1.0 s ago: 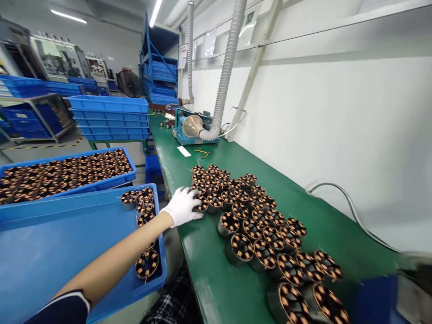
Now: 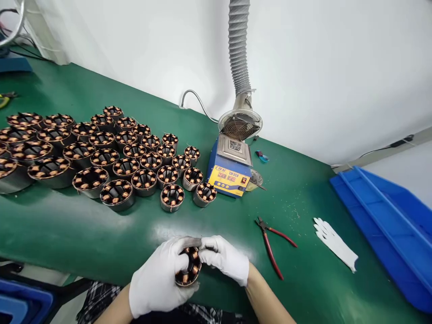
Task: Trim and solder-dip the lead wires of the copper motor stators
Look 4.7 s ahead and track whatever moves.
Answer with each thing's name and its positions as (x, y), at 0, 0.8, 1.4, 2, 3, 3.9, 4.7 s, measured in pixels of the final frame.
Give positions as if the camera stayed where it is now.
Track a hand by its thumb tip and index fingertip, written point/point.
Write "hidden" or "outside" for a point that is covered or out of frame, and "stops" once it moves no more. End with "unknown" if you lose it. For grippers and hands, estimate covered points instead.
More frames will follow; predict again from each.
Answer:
copper-wound motor stator: (188, 266) (192, 274) (199, 262) (206, 261) (202, 266) (192, 263) (192, 263)
left hand: (188, 278)/(198, 265) (200, 289)/(202, 287) (203, 288)/(205, 236) (196, 282)/(204, 224) (196, 220)/(193, 221) (182, 212)/(186, 214) (189, 233)/(189, 220)
right hand: (195, 255)/(203, 260) (264, 233)/(274, 227) (210, 259)/(197, 245) (217, 245)/(202, 245) (214, 245)/(187, 249) unknown

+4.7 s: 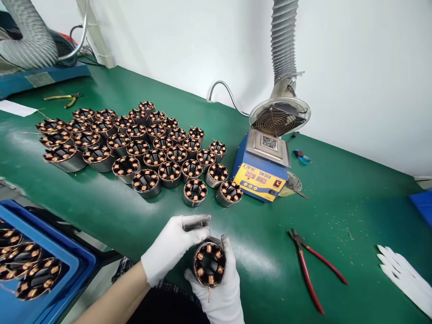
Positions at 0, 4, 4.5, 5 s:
copper-wound motor stator: (209, 262) (314, 123) (298, 182) (266, 221)
right hand: (191, 269)/(225, 236) (321, 105)/(319, 111) (277, 185)/(322, 175) (269, 226)/(287, 222)

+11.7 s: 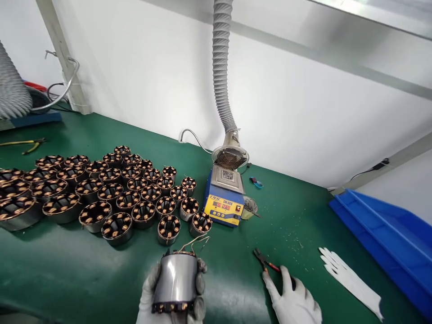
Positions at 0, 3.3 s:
red-handled cutting pliers: (269, 266) (214, 286)
right hand: (269, 274)/(279, 268) (216, 298)/(206, 268)

